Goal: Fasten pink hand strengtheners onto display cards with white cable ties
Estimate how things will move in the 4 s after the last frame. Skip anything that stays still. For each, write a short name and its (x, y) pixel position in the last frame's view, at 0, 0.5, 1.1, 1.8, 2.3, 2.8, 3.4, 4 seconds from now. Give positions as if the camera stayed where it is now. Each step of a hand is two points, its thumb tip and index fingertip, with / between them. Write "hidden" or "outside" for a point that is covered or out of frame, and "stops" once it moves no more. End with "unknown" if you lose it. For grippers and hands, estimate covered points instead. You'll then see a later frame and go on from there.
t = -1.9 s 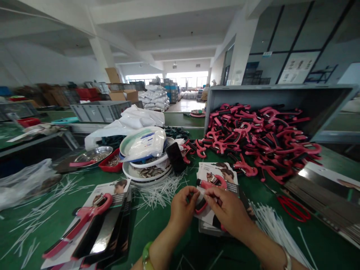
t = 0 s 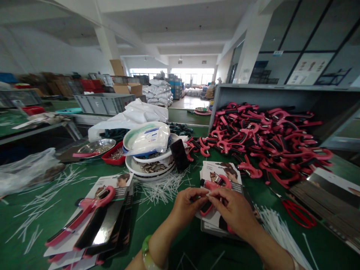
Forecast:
pink and black hand strengthener: (218, 185) (217, 185) (222, 187) (224, 190) (222, 189) (225, 187) stops
printed display card: (223, 194) (223, 194) (226, 196) (229, 198) (228, 201) (233, 200) stops
white cable tie: (207, 194) (210, 196) (212, 196) (217, 202) (215, 196) hidden hidden hidden
red-handled scissors: (294, 210) (294, 210) (294, 210) (294, 210) (296, 211) (297, 213) (263, 203) (261, 200)
left hand: (207, 198)/(209, 194) (210, 198)/(212, 199) (206, 203)/(207, 203) (215, 201)/(211, 197) (217, 202)/(212, 200) (232, 203)/(226, 203) (228, 197)/(226, 204) (229, 197)/(229, 204)
right hand: (211, 197)/(208, 199) (214, 197)/(212, 201) (219, 199)/(216, 206) (229, 214)/(224, 220) (287, 206)/(285, 208) (300, 213)/(286, 197) (266, 211)/(247, 197) (259, 206)/(241, 195)

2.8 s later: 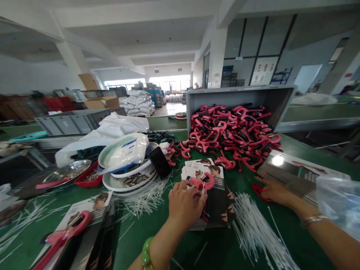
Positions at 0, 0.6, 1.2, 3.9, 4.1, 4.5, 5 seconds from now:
pink and black hand strengthener: (202, 183) (203, 182) (203, 181) (55, 231) stops
printed display card: (209, 193) (208, 192) (207, 192) (67, 233) stops
red-handled scissors: (259, 191) (224, 189) (221, 187) (278, 198) (281, 200) (286, 202) (286, 202)
right hand: (263, 190)/(253, 179) (232, 195)/(217, 187) (227, 192)/(213, 186) (271, 191)/(275, 197) unknown

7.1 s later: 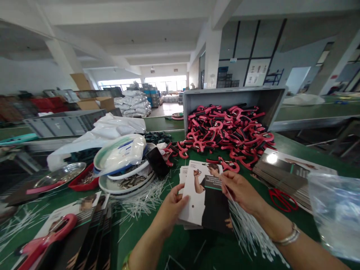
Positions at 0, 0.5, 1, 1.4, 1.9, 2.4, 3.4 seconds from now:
printed display card: (207, 197) (205, 196) (202, 190) (200, 187) (200, 184) (195, 187) (197, 193)
white cable tie: (228, 191) (207, 188) hidden hidden hidden (204, 187) hidden
left hand: (193, 196)/(186, 185) (204, 193)/(199, 181) (199, 187)/(194, 175) (196, 186)/(189, 170) (198, 186)/(192, 170) (194, 184)/(183, 171) (183, 190)/(186, 181)
right hand: (218, 175)/(221, 181) (210, 189)/(209, 194) (213, 190)/(212, 194) (213, 188)/(211, 191) (213, 187)/(210, 189) (214, 192)/(211, 194) unknown

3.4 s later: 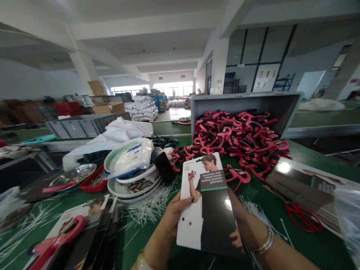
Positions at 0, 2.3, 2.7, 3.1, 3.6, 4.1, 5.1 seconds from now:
pink and black hand strengthener: (238, 175) (238, 175) (235, 175) (231, 174) (217, 164) (202, 191) (202, 186)
printed display card: (208, 204) (206, 199) (199, 200) (209, 198) (208, 202) (210, 207) (211, 206)
white cable tie: hidden (202, 190) (194, 186) (204, 185) (202, 187) (205, 173) (201, 178)
left hand: (194, 200)/(196, 190) (198, 198)/(196, 195) (194, 194)/(187, 180) (204, 193)/(198, 182) (200, 201)/(195, 182) (196, 203)/(196, 185) (197, 184)/(195, 176)

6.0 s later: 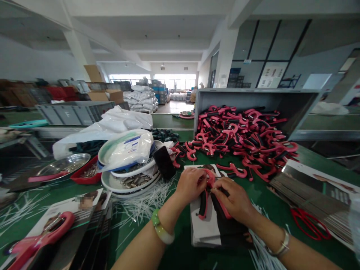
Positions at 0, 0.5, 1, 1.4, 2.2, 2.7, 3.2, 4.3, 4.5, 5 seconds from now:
pink and black hand strengthener: (208, 182) (207, 183) (207, 190) (206, 189) (206, 189) (206, 188) (208, 188) (212, 191) (215, 192) (211, 184)
white cable tie: (210, 187) (211, 187) (209, 192) (208, 191) (208, 192) hidden hidden (217, 208) (216, 203) hidden
left hand: (205, 179)/(207, 180) (207, 184)/(209, 184) (207, 186)/(208, 191) (205, 187)/(207, 189) (204, 189)/(207, 189) (204, 194)/(211, 190) (210, 189)/(212, 191) (212, 194)/(210, 191) (213, 194)/(211, 191) (206, 184)/(203, 178)
right hand: (213, 188)/(214, 192) (213, 188)/(213, 192) (212, 193)/(212, 195) (210, 193)/(212, 188) (208, 193)/(211, 187) (206, 196)/(209, 188) (210, 192)/(207, 192) (219, 206)/(214, 211) (224, 207)/(220, 211) (263, 213)/(265, 221)

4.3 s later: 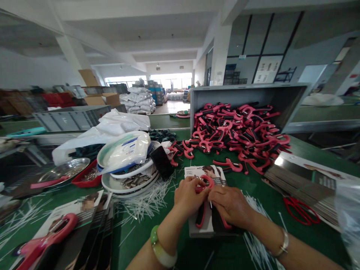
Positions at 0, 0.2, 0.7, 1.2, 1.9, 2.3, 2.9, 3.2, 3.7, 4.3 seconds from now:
white cable tie: hidden hidden hidden (265, 200) (229, 212) (217, 204) (219, 217) (226, 205) (218, 192) (210, 193)
left hand: (207, 188)/(205, 186) (207, 188)/(206, 186) (200, 180)/(198, 174) (198, 209)/(191, 191) (242, 227)/(237, 236) (224, 216)/(223, 223) (227, 221)/(227, 229) (218, 219)/(215, 223) (190, 206)/(188, 203) (188, 203)/(187, 205)
right hand: (213, 199)/(208, 204) (217, 199)/(213, 203) (256, 203)/(259, 211) (262, 189)/(263, 196) (222, 175)/(224, 182) (224, 194)/(213, 187) (221, 214)/(210, 206) (223, 202)/(216, 200) (212, 194)/(209, 200) (206, 196)/(205, 203)

